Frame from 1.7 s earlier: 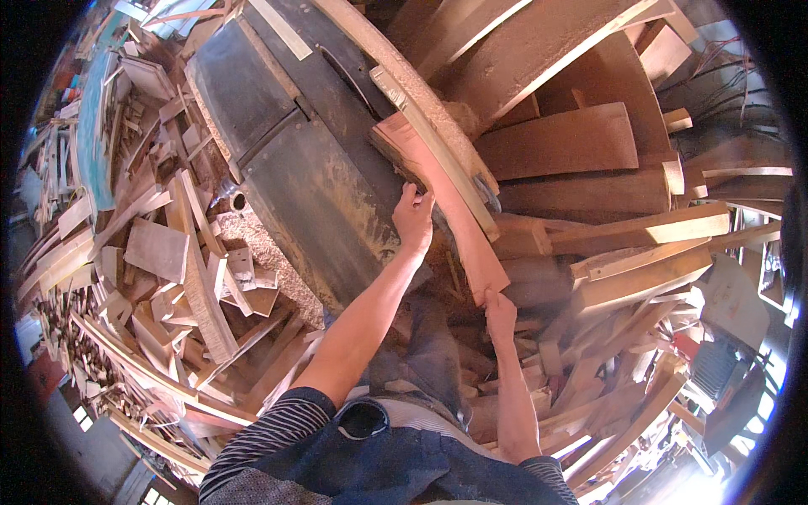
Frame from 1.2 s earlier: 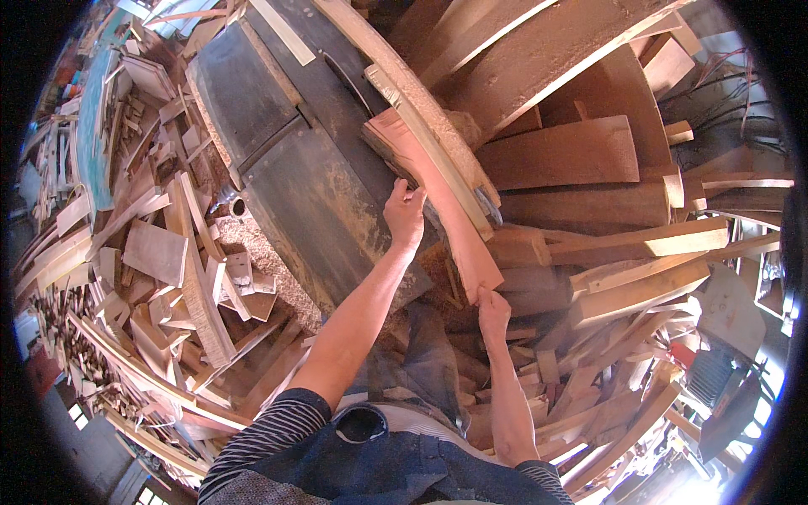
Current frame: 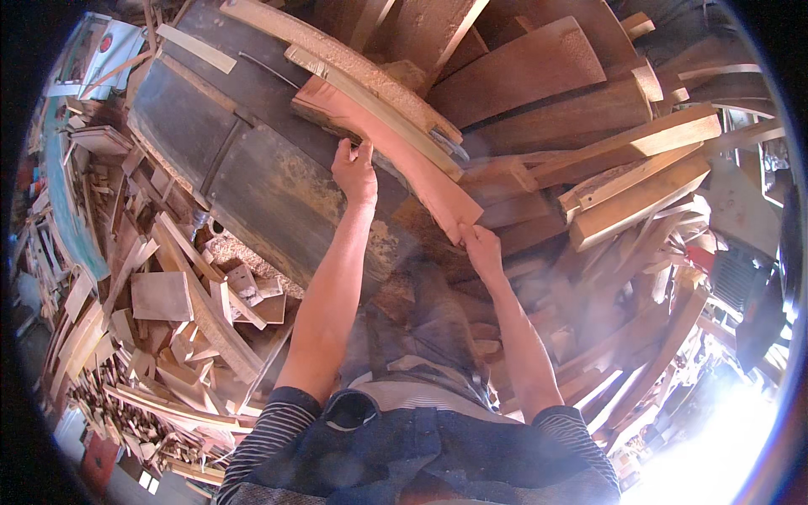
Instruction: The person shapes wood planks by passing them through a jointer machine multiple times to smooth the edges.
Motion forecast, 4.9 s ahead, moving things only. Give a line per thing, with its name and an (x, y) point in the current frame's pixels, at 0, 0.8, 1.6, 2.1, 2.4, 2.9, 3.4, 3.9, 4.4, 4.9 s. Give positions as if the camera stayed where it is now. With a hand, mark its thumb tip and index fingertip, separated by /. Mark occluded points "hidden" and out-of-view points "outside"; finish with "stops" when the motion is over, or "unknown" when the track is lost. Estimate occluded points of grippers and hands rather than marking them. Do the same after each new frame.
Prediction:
reddish wood plank: (394, 151) (403, 220) (290, 242) (272, 225) (256, 210) (229, 190) (228, 190) (277, 232) (279, 236) (270, 226)
left hand: (366, 141)/(362, 144) (396, 208)/(377, 206) (293, 238)/(280, 241) (270, 222)/(269, 226) (255, 210)/(254, 213) (224, 187)/(226, 189) (228, 187)/(231, 191) (273, 230)/(268, 232) (253, 211)/(250, 211) (242, 201)/(238, 202)
right hand: (463, 226)/(466, 240) (474, 294)/(462, 290) (362, 302)/(356, 278) (347, 286)/(328, 263) (332, 278)/(312, 251) (296, 256)/(277, 228) (298, 257)/(279, 229) (345, 296)/(325, 264) (311, 267)/(291, 238) (303, 258)/(280, 230)

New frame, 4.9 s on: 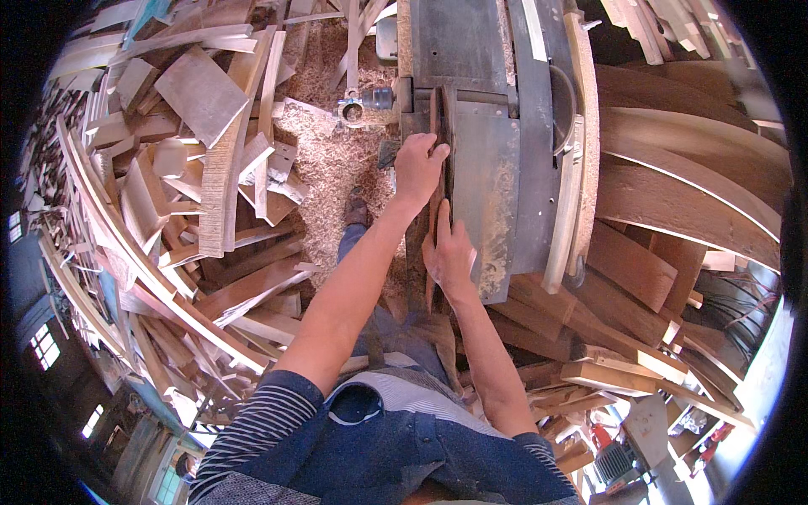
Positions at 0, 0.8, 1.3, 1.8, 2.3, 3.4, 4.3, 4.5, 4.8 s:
reddish wood plank: (442, 189) (442, 132) (440, 105) (442, 81) (444, 64) (454, 15) (495, 266) (498, 275) (506, 275)
left hand: (447, 148)/(434, 138) (448, 84)/(431, 75) (448, 53)/(434, 46) (446, 27)/(434, 22) (446, 2)/(437, 4) (305, 241)/(301, 233) (497, 236)/(501, 238) (517, 268)/(506, 252) (506, 262)/(495, 257)
right hand: (433, 236)/(446, 201) (433, 178)/(449, 140) (434, 144)/(450, 106) (438, 112)/(452, 76) (438, 80)/(453, 47) (452, 20)/outside (484, 372)/(493, 345) (468, 360)/(487, 347) (482, 345)/(473, 338)

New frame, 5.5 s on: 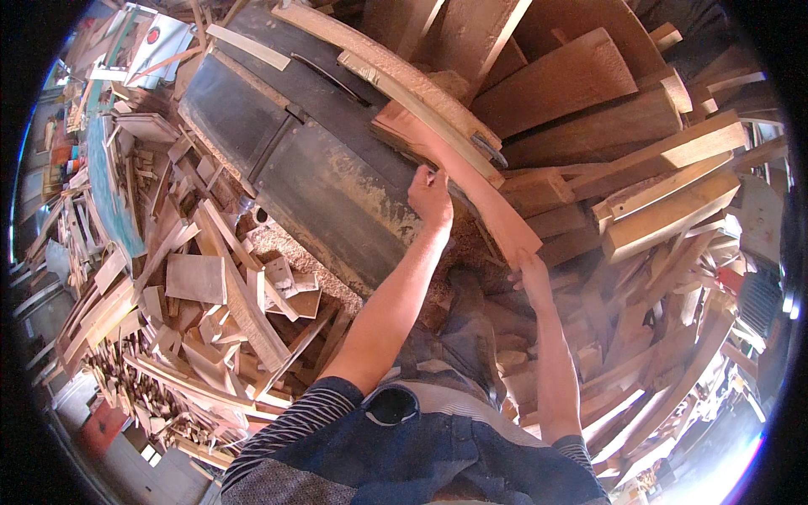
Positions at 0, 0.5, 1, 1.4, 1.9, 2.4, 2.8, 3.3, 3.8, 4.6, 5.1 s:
reddish wood plank: (465, 179) (438, 156) (431, 144) (433, 139) (419, 127) (419, 119) (410, 116) (398, 109) (397, 106) (382, 99) (373, 95)
left hand: (441, 171)/(431, 185) (412, 146)/(403, 160) (405, 139)/(396, 150) (433, 179)/(425, 176) (443, 173)/(441, 178) (456, 198)/(455, 204) (454, 196)/(454, 201) (446, 188)/(447, 197) (447, 185)/(446, 197) (439, 178)/(438, 192) (431, 170)/(434, 184)
right hand: (520, 250)/(514, 260) (503, 226)/(505, 246) (498, 215)/(498, 236) (493, 205)/(494, 228) (486, 195)/(488, 218) (479, 188)/(480, 209) (475, 180)/(478, 202) (466, 174)/(467, 196) (460, 165)/(461, 184) (444, 155)/(448, 175) (440, 144)/(445, 165)

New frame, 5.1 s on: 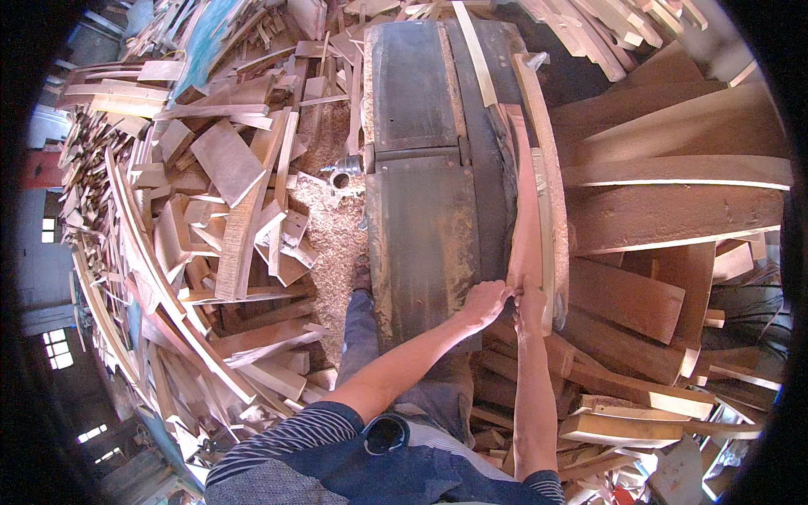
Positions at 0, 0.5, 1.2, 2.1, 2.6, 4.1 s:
reddish wood plank: (523, 196) (523, 189) (525, 179) (519, 159) (517, 149) (511, 127)
left hand: (512, 286)/(501, 294) (510, 279)/(497, 285) (510, 267)/(494, 275) (510, 241)/(496, 253) (510, 230)/(491, 241) (506, 200)/(490, 212)
right hand: (529, 272)/(520, 289) (534, 281)/(539, 271) (540, 264)/(540, 246) (539, 240)/(538, 230) (540, 229)/(533, 206) (532, 198)/(528, 179)

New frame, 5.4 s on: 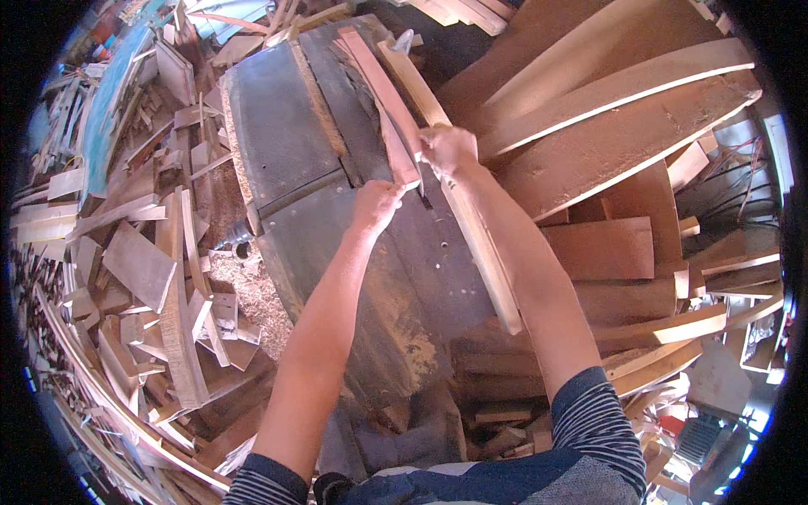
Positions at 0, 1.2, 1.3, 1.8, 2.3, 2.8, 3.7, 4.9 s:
reddish wood plank: (384, 104) (369, 58) (369, 58) (369, 58) (369, 58) (369, 58) (369, 58) (287, 104)
thin bark-edged wood offcut: (383, 124) (416, 308) (415, 310) (251, 338) (144, 281) hidden hidden hidden
left hand: (405, 186)/(398, 200) (326, 387)/(319, 393) (334, 390)/(328, 397) (298, 371)/(298, 363) (162, 296)/(163, 296) (193, 64)/(189, 70) (295, 134)/(276, 121) (275, 125)/(270, 115)
right hand: (427, 146)/(421, 134) (433, 406)/(444, 403) (431, 411)/(442, 407) (391, 383)/(395, 385) (387, 384)/(409, 380) (380, 389)/(406, 392) (396, 26)/(411, 29) (320, 118)/(317, 114)

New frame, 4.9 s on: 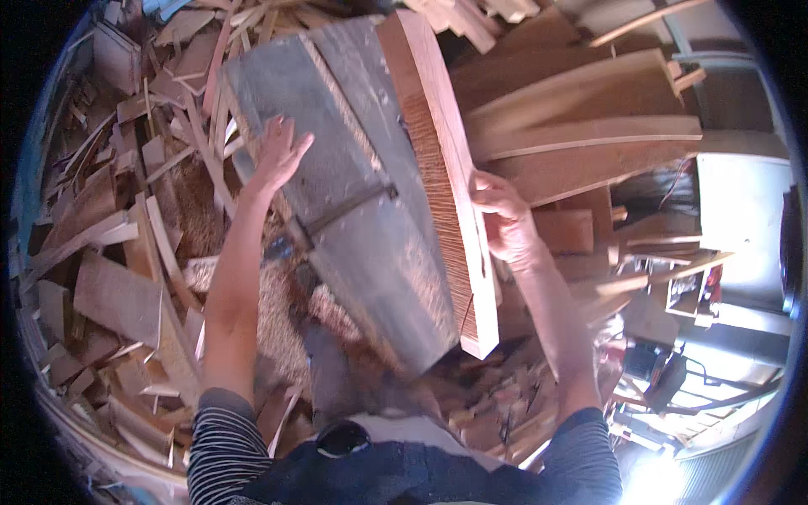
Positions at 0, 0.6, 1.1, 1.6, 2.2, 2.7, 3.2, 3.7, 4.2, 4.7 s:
reddish wood plank: (444, 177) (406, 335) (415, 328) (424, 330) (414, 313) (356, 228) (327, 196) (308, 149) (345, 191) (332, 136)
left hand: (315, 141)/(292, 123) (386, 304)/(398, 304) (390, 297)/(402, 292) (403, 302)/(404, 295) (391, 289)/(401, 282) (339, 378)/(337, 380) (347, 393)/(341, 392) stops
right hand: (474, 196)/(450, 180) (429, 357)/(414, 362) (456, 395)/(446, 394) (469, 382)/(453, 383) (453, 371)/(441, 350) (383, 283)/(377, 258) (352, 243)/(349, 222) (318, 167)/(318, 149) (362, 228)/(361, 213) (336, 157)/(336, 138)

